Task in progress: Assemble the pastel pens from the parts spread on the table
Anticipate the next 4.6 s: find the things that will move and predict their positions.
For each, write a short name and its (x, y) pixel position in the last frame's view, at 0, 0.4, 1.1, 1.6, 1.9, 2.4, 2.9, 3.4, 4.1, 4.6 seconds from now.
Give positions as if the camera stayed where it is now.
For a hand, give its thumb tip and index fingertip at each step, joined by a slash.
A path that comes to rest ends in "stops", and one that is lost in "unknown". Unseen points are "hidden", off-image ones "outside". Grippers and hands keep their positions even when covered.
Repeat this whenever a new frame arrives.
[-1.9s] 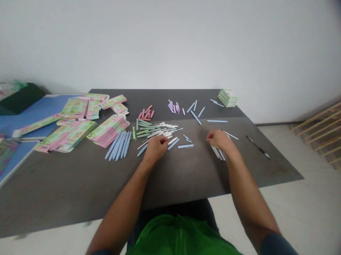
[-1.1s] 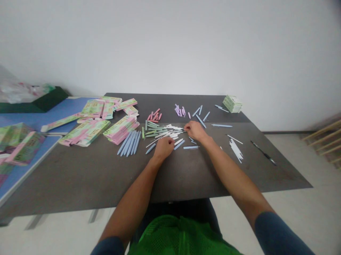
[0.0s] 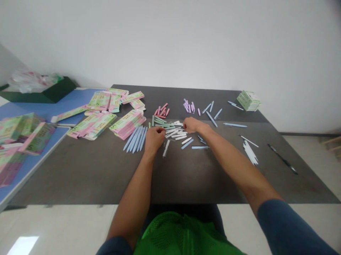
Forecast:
blue tapered pen barrel: (232, 103) (232, 103) (232, 103) (232, 103) (232, 103) (230, 101) (226, 104) (204, 122) (206, 123) (203, 125)
white pen refill: hidden hidden hidden (193, 123) (209, 115) (207, 112) (202, 114) (188, 126) (190, 136) (189, 136)
left hand: (164, 132)/(166, 131) (167, 132)/(170, 131) (177, 137)/(178, 142) (191, 132)/(193, 135) (208, 121)/(210, 123) (207, 116)/(208, 119) (202, 121)/(202, 124) (188, 136)/(187, 140) (184, 142)/(185, 146) (184, 142)/(186, 146)
right hand: (187, 131)/(185, 130) (190, 130)/(187, 128) (186, 132)/(183, 130) (213, 118)/(209, 119) (226, 108)/(223, 110) (232, 104)/(230, 103) (226, 107)/(225, 105) (203, 123)/(204, 119) (205, 125)/(206, 123) (202, 127)/(202, 124)

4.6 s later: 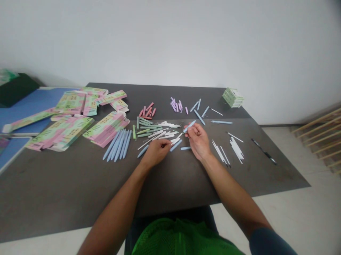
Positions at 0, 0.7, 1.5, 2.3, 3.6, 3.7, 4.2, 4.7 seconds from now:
blue tapered pen barrel: (190, 126) (184, 130) (171, 139) (171, 139) (158, 135) (158, 134) (158, 135) (161, 136)
white pen refill: (176, 139) (175, 140) hidden hidden (166, 140) (166, 139) (167, 140) (168, 141)
blue pen upper barrel: (186, 148) (186, 148) hidden hidden (186, 150) (184, 148) (180, 146) (177, 146)
left hand: (172, 145)/(174, 149) (172, 145)/(175, 149) (176, 146)/(176, 149) (175, 145)/(174, 139) (167, 138)/(164, 136) (167, 138)/(164, 136) (167, 137)/(164, 136) (170, 140)/(168, 138)
right hand: (188, 128)/(189, 125) (183, 133)/(183, 130) (172, 143)/(169, 141) (172, 142)/(170, 142) (189, 152)/(188, 152) (186, 150)/(186, 150) (180, 148)/(180, 148) (178, 149)/(178, 149)

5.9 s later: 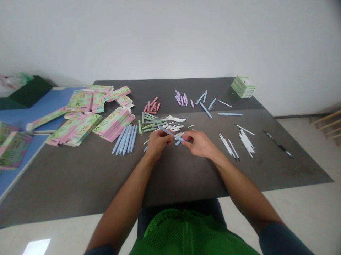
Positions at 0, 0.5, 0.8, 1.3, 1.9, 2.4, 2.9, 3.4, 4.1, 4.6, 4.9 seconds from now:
blue tapered pen barrel: (166, 131) (166, 129) (165, 130) (163, 129) hidden hidden hidden (159, 130) (150, 128) (154, 128) (155, 129)
blue pen upper barrel: (181, 140) (178, 140) (179, 139) (179, 139) (177, 136) (176, 133) (177, 132) (180, 133) (184, 127) (185, 129) (188, 125)
left hand: (175, 136)/(174, 136) (173, 135)/(173, 132) (169, 127)/(172, 130) (171, 127)/(172, 131) (173, 128)/(175, 133) (171, 126)/(174, 130) (169, 126)/(173, 128) (172, 129)/(171, 130) (163, 125)/(161, 127) (167, 127)/(166, 129) (168, 127)/(166, 129)
right hand: (183, 143)/(183, 143) (180, 144)/(180, 144) (179, 143)/(180, 143) (181, 142)/(181, 142) (180, 142)/(180, 141) (181, 135)/(178, 134) (181, 134)/(180, 132) (182, 134)/(181, 132) (187, 130)/(183, 128) (182, 134)/(183, 130) (186, 130)/(185, 129)

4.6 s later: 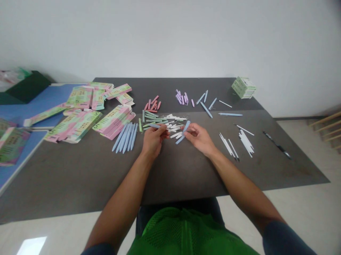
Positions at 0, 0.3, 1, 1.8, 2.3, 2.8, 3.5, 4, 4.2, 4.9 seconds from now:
blue tapered pen barrel: (155, 126) (156, 127) (163, 129) (172, 138) hidden hidden (173, 146) stops
white pen refill: hidden hidden (172, 134) (176, 149) (177, 156) stops
blue pen upper barrel: (186, 127) (189, 124) (184, 135) (185, 130) (184, 130) (184, 132) (184, 132) (182, 131) (182, 132) (187, 129)
left hand: (168, 125)/(167, 128) (169, 126)/(168, 128) (174, 130)/(174, 133) (181, 144)/(177, 138) (178, 148)/(175, 143) (176, 147)/(174, 148) (173, 130)/(174, 137) (180, 137)/(180, 135) (183, 140)/(184, 136) (182, 135)/(181, 138)
right hand: (183, 133)/(184, 129) (187, 129)/(186, 128) (183, 137)/(179, 133) (186, 133)/(182, 129) (186, 133)/(182, 131) (185, 135)/(181, 132) (186, 134)/(181, 132) (186, 129)/(184, 124) (187, 130)/(183, 124) (194, 124)/(194, 121)

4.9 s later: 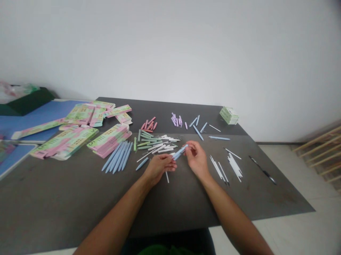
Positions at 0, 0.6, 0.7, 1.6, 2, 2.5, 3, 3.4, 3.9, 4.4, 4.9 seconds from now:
blue pen upper barrel: (181, 151) (185, 154) (183, 156) (181, 162) (178, 157) (178, 159) (181, 160) stops
blue pen upper barrel: (177, 157) (177, 157) (177, 157) (177, 157) (177, 157) (177, 157) (177, 157) (177, 157) (177, 157) (168, 162) (170, 154)
left hand: (175, 156)/(175, 159) (175, 155)/(175, 158) (175, 156)/(176, 158) (172, 159)/(172, 158) (169, 156)/(171, 156) (166, 155)/(168, 155) (166, 155)/(168, 157) (163, 152)/(164, 153) (147, 147)/(148, 147) (156, 153)/(158, 153) (162, 151)/(162, 152)
right hand: (186, 147)/(187, 143) (189, 147)/(188, 144) (188, 150)/(186, 147) (185, 165)/(184, 165) (183, 161)/(182, 162) (182, 161)/(180, 162) (185, 164)/(183, 163) (187, 163)/(185, 160) (182, 157)/(178, 159) (173, 158)/(171, 159) (177, 150)/(175, 149)

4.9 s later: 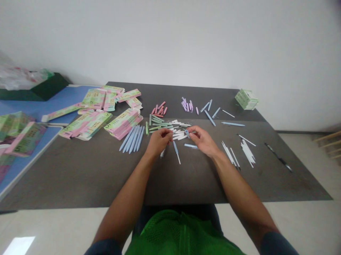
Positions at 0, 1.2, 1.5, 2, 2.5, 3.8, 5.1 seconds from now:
blue pen upper barrel: (188, 134) (185, 137) (189, 136) (198, 133) (195, 135) (161, 125) (182, 141)
white pen refill: (158, 139) (158, 139) (158, 139) (158, 139) (158, 139) hidden (200, 126)
left hand: (174, 134)/(173, 135) (182, 143)/(187, 144) (183, 143)/(188, 138) (179, 142)/(182, 136) (180, 141)/(182, 144) (160, 129)/(164, 125) (185, 141)/(187, 135)
right hand: (188, 134)/(186, 133) (185, 139)/(186, 133) (189, 135)/(193, 130) (198, 128)/(203, 125) (195, 132)/(198, 128) (161, 138)/(157, 139) (200, 124)/(194, 129)

